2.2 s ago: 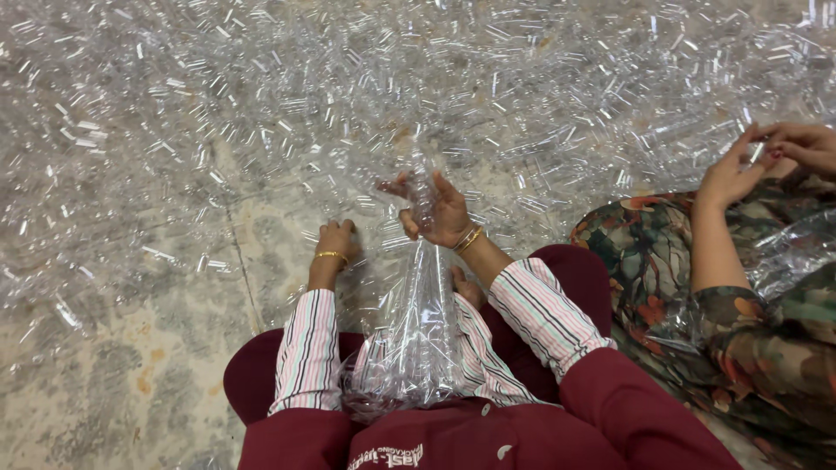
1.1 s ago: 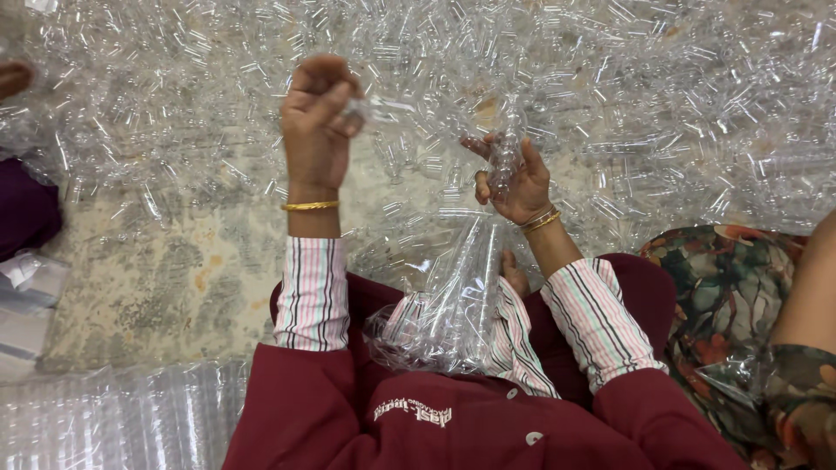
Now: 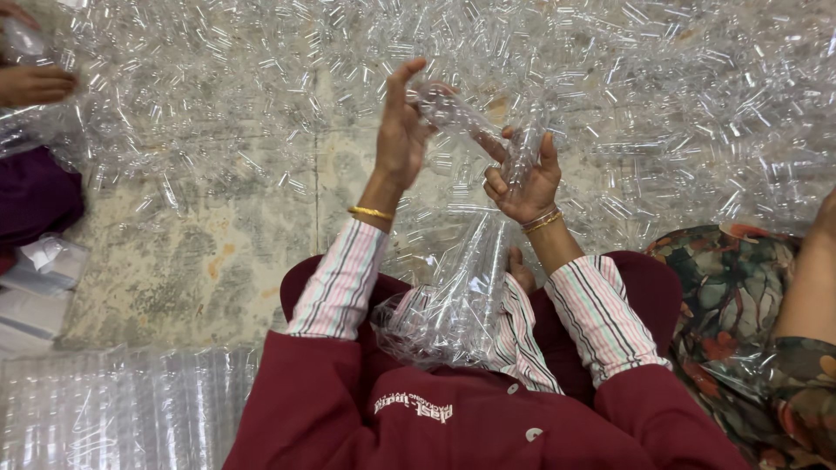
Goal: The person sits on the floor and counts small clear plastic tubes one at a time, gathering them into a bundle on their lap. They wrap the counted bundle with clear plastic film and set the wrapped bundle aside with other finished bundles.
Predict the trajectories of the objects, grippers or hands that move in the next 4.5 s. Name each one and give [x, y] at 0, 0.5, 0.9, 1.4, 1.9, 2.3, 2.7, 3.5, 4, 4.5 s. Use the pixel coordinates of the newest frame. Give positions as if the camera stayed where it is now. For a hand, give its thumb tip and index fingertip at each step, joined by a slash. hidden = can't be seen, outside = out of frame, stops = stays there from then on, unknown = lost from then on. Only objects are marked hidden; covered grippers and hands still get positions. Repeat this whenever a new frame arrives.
clear plastic bag of tubes: [455, 298] [455, 298] [455, 298] [455, 298] [457, 280] [456, 290] [450, 291] [423, 293] [419, 283] [419, 291]
bunch of clear plastic tubes: [503, 137] [473, 163] [404, 216] [415, 270] [388, 246] [332, 259] [334, 265] [338, 298] [369, 301] [377, 308]
left hand: [405, 86]/[428, 71] [366, 119]/[391, 98] [336, 200]/[318, 149] [394, 305]/[391, 260] [376, 305]/[362, 257] [337, 317]/[321, 275] [339, 320]/[320, 277] [304, 343]/[292, 306] [335, 334]/[310, 305] [344, 325]/[345, 306]
right hand: [552, 137]/[507, 133] [520, 170]/[476, 185] [460, 250]/[457, 240] [427, 287]/[431, 273] [426, 390]/[404, 357] [416, 326]/[404, 318] [411, 332]/[394, 333] [452, 299]/[393, 262] [355, 371]/[294, 348] [352, 382]/[284, 373]

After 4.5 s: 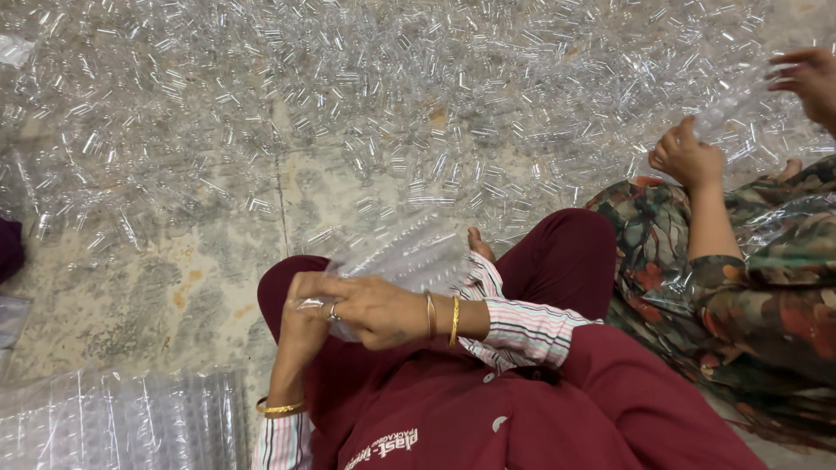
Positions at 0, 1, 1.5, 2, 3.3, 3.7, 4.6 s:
clear plastic bag of tubes: [398, 265] [405, 264] [422, 289] [429, 288] [428, 258] stops
left hand: [334, 296]/[333, 278] [373, 306]/[379, 297] [391, 326]/[392, 320] [300, 218]/[296, 209] [341, 182]/[333, 151] [343, 181]/[331, 160] [388, 168]/[393, 160]
right hand: [353, 324]/[292, 308] [374, 311]/[315, 296] [374, 279]/[370, 275] [604, 185]/[594, 164] [482, 159]/[514, 118] [493, 157]/[515, 128] [426, 191]/[427, 173]

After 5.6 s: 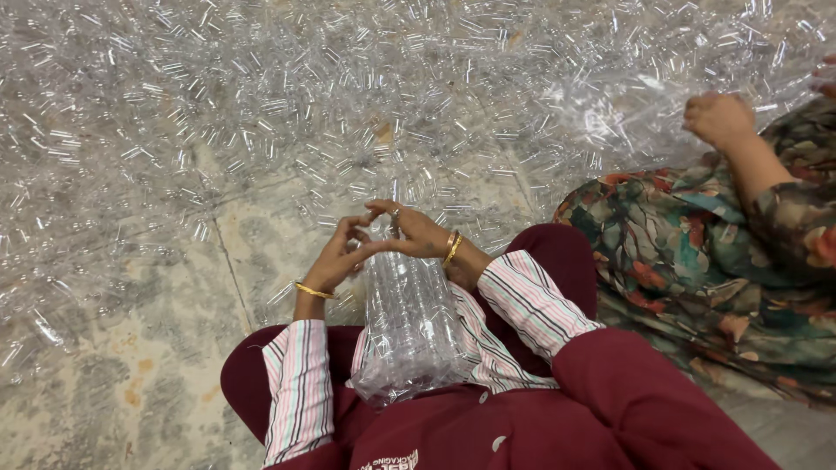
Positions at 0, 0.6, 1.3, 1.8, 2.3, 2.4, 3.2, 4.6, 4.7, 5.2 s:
bunch of clear plastic tubes: [376, 231] [373, 254] [367, 251] [391, 205] [386, 203] [378, 205] [409, 175] [390, 194] [382, 201] [395, 182]
left hand: [375, 246]/[367, 224] [377, 265]/[365, 230] [336, 219]/[344, 201] [357, 224]/[328, 194] [348, 205]/[328, 181] [360, 205]/[347, 182] [386, 236]/[393, 225] [345, 179]/[342, 176] [362, 182]/[362, 178] [328, 173]/[324, 137]
right hand: [377, 252]/[367, 206] [375, 289]/[354, 232] [369, 280]/[355, 238] [389, 204]/[388, 191] [384, 207]/[384, 195] [384, 209]/[380, 195] [431, 160]/[414, 151] [386, 203]/[391, 184] [379, 219]/[381, 192] [390, 183]/[390, 185]

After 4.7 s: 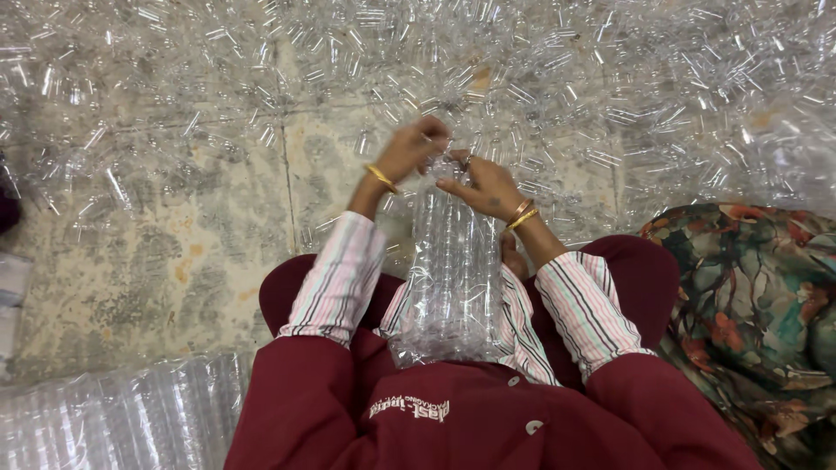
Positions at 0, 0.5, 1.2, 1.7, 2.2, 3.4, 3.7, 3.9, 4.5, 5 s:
bunch of clear plastic tubes: [452, 162] [472, 145] [476, 144] [495, 138] [489, 145] [514, 135] [476, 140] [495, 128] [515, 124] [493, 133]
left hand: [437, 135]/[437, 129] [402, 113]/[408, 71] [439, 156]/[443, 119] [415, 140]/[393, 92] [442, 162]/[429, 113] [380, 130]/[384, 100] [414, 145]/[436, 123] [430, 138]/[431, 104] [415, 164]/[416, 115] [427, 144]/[420, 98]
right hand: [443, 181]/[453, 151] [467, 145]/[465, 146] [492, 133]/[461, 137] [517, 123]/[476, 128] [513, 129]/[472, 133] [547, 111]/[508, 107] [484, 137]/[467, 136] [509, 124]/[481, 120] [532, 112]/[503, 110] [506, 123]/[480, 131]

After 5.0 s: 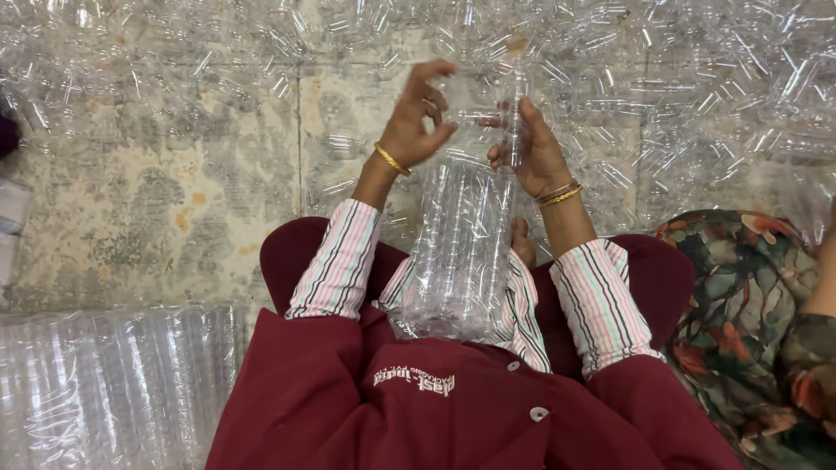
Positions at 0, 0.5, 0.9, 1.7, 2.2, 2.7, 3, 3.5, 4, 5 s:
clear plastic bag of tubes: [461, 252] [461, 252] [461, 252] [461, 252] [461, 252] [461, 252] [461, 252] [463, 236] [424, 252] [389, 223]
bunch of clear plastic tubes: [515, 111] [531, 112] [518, 110] [506, 101] [494, 138] [418, 202] [425, 227] [353, 238] [346, 309] hidden
left hand: [443, 114]/[442, 63] [449, 92]/[408, 64] [445, 94]/[430, 56] [402, 50]/[388, 28] [414, 99]/[446, 99] [366, 191]/[373, 137] [351, 249]/[344, 201] [335, 299]/[321, 255] [315, 348]/[286, 316] [285, 259]/[282, 249]
right hand: [530, 101]/[500, 107] [561, 96]/[517, 92] [555, 97]/[513, 95] [542, 101]/[502, 99] [539, 127]/[484, 133] [460, 228]/[447, 241] [468, 249]/[498, 211] [439, 314]/[422, 307] [413, 313]/[361, 291] [437, 324]/[443, 305]

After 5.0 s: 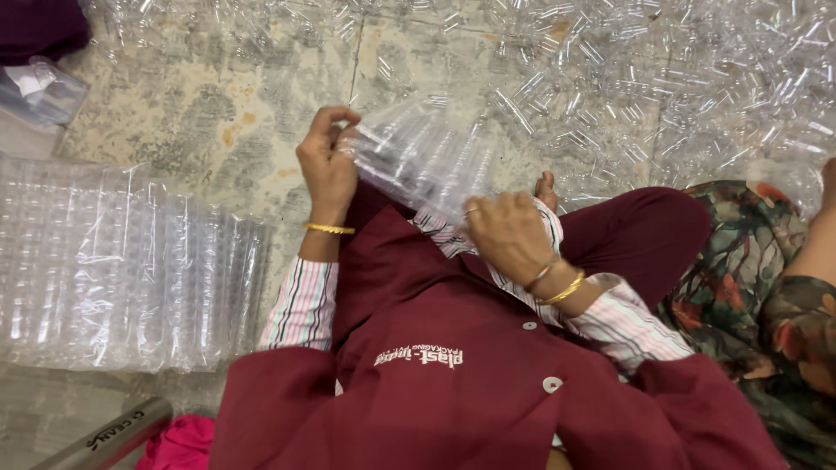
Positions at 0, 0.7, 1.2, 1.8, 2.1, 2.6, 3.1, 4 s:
clear plastic bag of tubes: [425, 159] [554, 161] [565, 277] [478, 268] [510, 248] [181, 169] [97, 267] [61, 305]
left hand: [353, 129]/[353, 118] [326, 103]/[333, 97] [468, 323]/[489, 284] [417, 218]/[410, 180] [485, 278]/[520, 236] [33, 220]/[3, 198] outside [198, 243]/[152, 250]
right hand: [471, 225]/[480, 206] [737, 197]/[735, 198] [693, 304]/[697, 303] [556, 268]/[567, 273] [567, 238]/[572, 250] [495, 176]/[486, 144] [478, 186]/[455, 156] [534, 193]/[537, 166]

